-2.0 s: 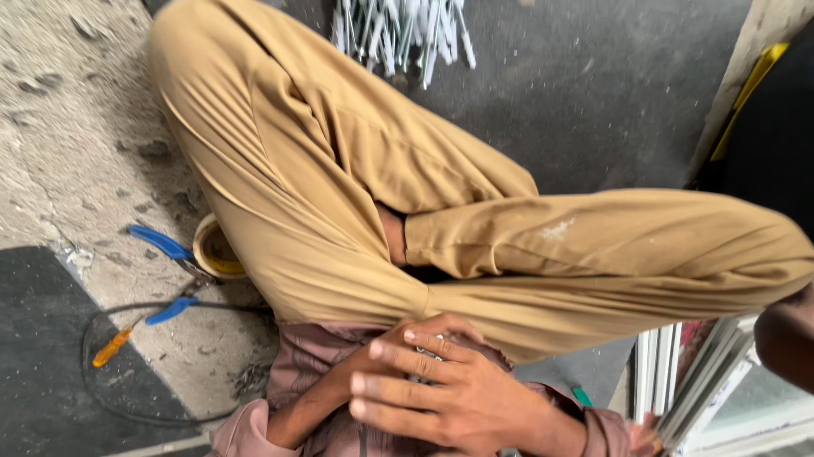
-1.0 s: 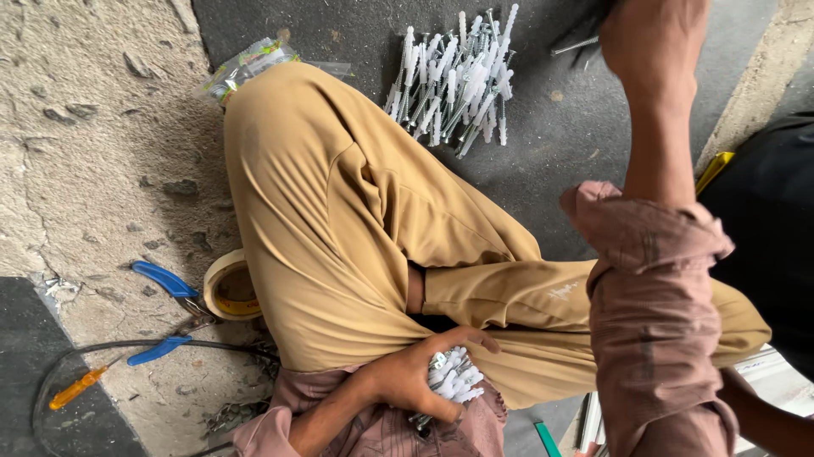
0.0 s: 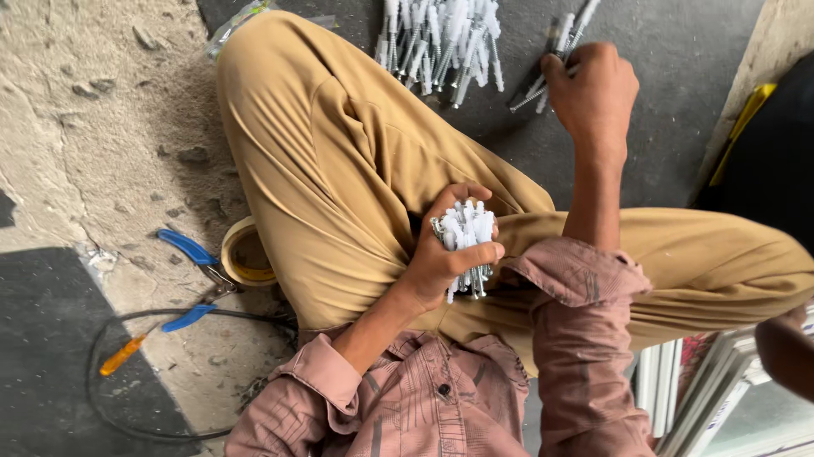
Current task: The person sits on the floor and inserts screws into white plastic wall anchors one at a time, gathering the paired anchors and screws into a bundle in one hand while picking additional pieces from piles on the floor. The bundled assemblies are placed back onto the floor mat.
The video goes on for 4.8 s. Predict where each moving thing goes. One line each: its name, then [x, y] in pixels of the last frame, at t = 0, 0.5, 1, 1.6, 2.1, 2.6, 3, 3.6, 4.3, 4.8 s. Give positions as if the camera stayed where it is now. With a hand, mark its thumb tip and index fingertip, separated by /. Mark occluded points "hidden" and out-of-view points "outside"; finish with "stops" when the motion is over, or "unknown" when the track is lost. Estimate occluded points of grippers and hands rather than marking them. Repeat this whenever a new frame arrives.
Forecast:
bundle of screws with white anchors: [466, 239] [454, 233] [463, 242] [492, 351] [459, 394] [456, 370] [427, 328] [431, 300] [392, 289] [397, 283]
few screws with white anchors: [568, 41] [544, 249] [506, 310] hidden hidden hidden hidden hidden hidden hidden
single screw with white anchor: hidden hidden hidden hidden hidden hidden hidden hidden [481, 341] [512, 375]
left hand: [497, 252]/[489, 197] [468, 257]/[469, 177] [491, 264]/[492, 207] [504, 396]/[534, 320] [479, 436]/[479, 332] [478, 407]/[476, 315] [463, 358]/[444, 256] [467, 315]/[433, 250] [425, 288]/[374, 244] [422, 284]/[377, 234]
right hand: [545, 50]/[566, 65] [531, 267]/[540, 261] [491, 317]/[522, 275] [546, 366]/[551, 313] outside/[481, 354] [526, 416]/[541, 341] [474, 369]/[483, 354] [460, 364]/[464, 346] [442, 338]/[453, 318] [479, 362]/[478, 340]

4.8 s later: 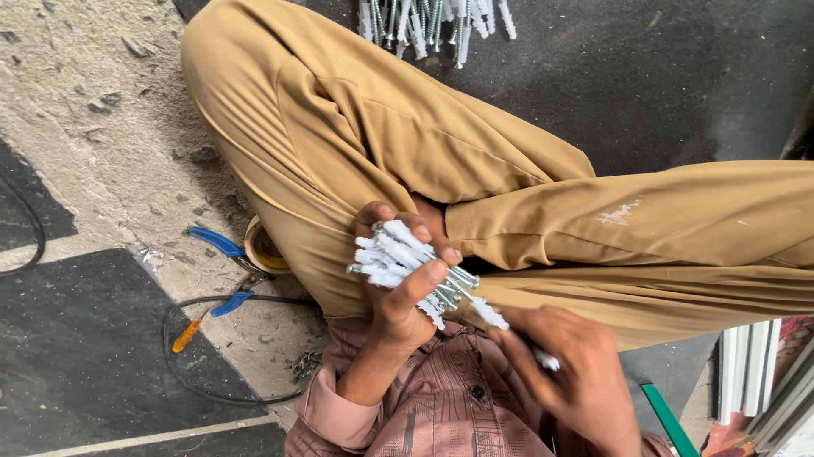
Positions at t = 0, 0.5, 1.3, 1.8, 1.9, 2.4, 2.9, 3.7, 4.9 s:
bundle of screws with white anchors: [408, 267] [417, 279] [418, 261] [443, 258] [450, 263] [479, 263] [491, 261] [492, 257] [485, 223]
single screw with white anchor: [544, 359] [557, 385] [552, 349] [536, 338] [578, 332] [537, 296] hidden hidden hidden
left hand: [434, 267]/[385, 215] [431, 326]/[407, 211] [434, 266]/[407, 202] [479, 284]/[460, 204] [483, 280]/[465, 208] [493, 299]/[509, 208] [500, 305]/[530, 211] [519, 289]/[533, 193] [502, 238]/[514, 179]
right hand: [507, 345]/[505, 322] [502, 351]/[517, 327] [506, 327]/[513, 302] [500, 320]/[513, 290] [523, 325]/[539, 280] [511, 310]/[563, 228] [518, 291]/[565, 232] [512, 293]/[540, 211] outside

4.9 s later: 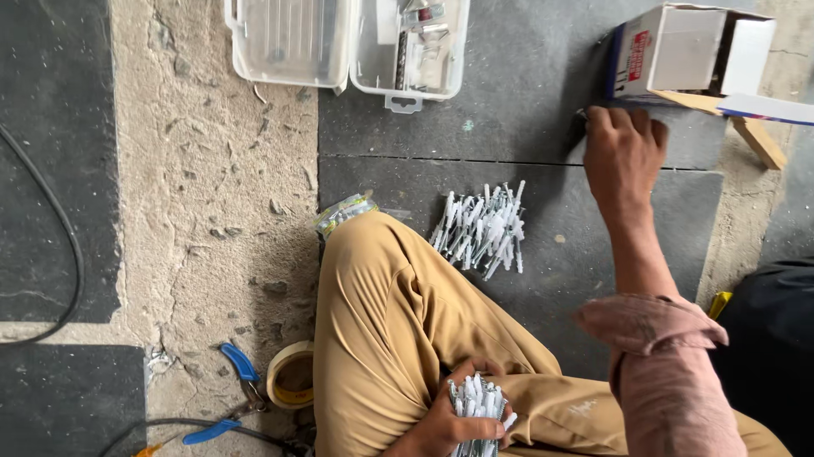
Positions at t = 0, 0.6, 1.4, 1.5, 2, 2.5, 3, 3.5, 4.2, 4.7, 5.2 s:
bundle of screws with white anchors: [477, 409] [471, 401] [463, 381] [463, 383] [485, 366] [544, 319] [500, 226] [501, 222] hidden hidden hidden
heap of screws with white anchors: [480, 230] [480, 230] [480, 230] [480, 230] [480, 230] [480, 230] [495, 213] [500, 222] [497, 234] [492, 233] [485, 234]
left hand: [494, 428]/[500, 375] [488, 420]/[480, 351] [500, 386]/[473, 340] [494, 386]/[467, 339] [461, 359]/[464, 313] [481, 284]/[466, 242] [445, 217]/[453, 176] [434, 198]/[460, 161] [433, 212]/[453, 166] [436, 211]/[457, 169] [405, 212]/[432, 169]
right hand: [596, 121]/[594, 111] [493, 427]/[505, 403] [462, 437]/[485, 345] [455, 438]/[479, 347] [475, 402]/[495, 340] [526, 334]/[527, 318] [477, 231]/[551, 216] [464, 211]/[549, 191] [560, 217]/[565, 181] [546, 222]/[551, 183] [561, 230]/[556, 193]

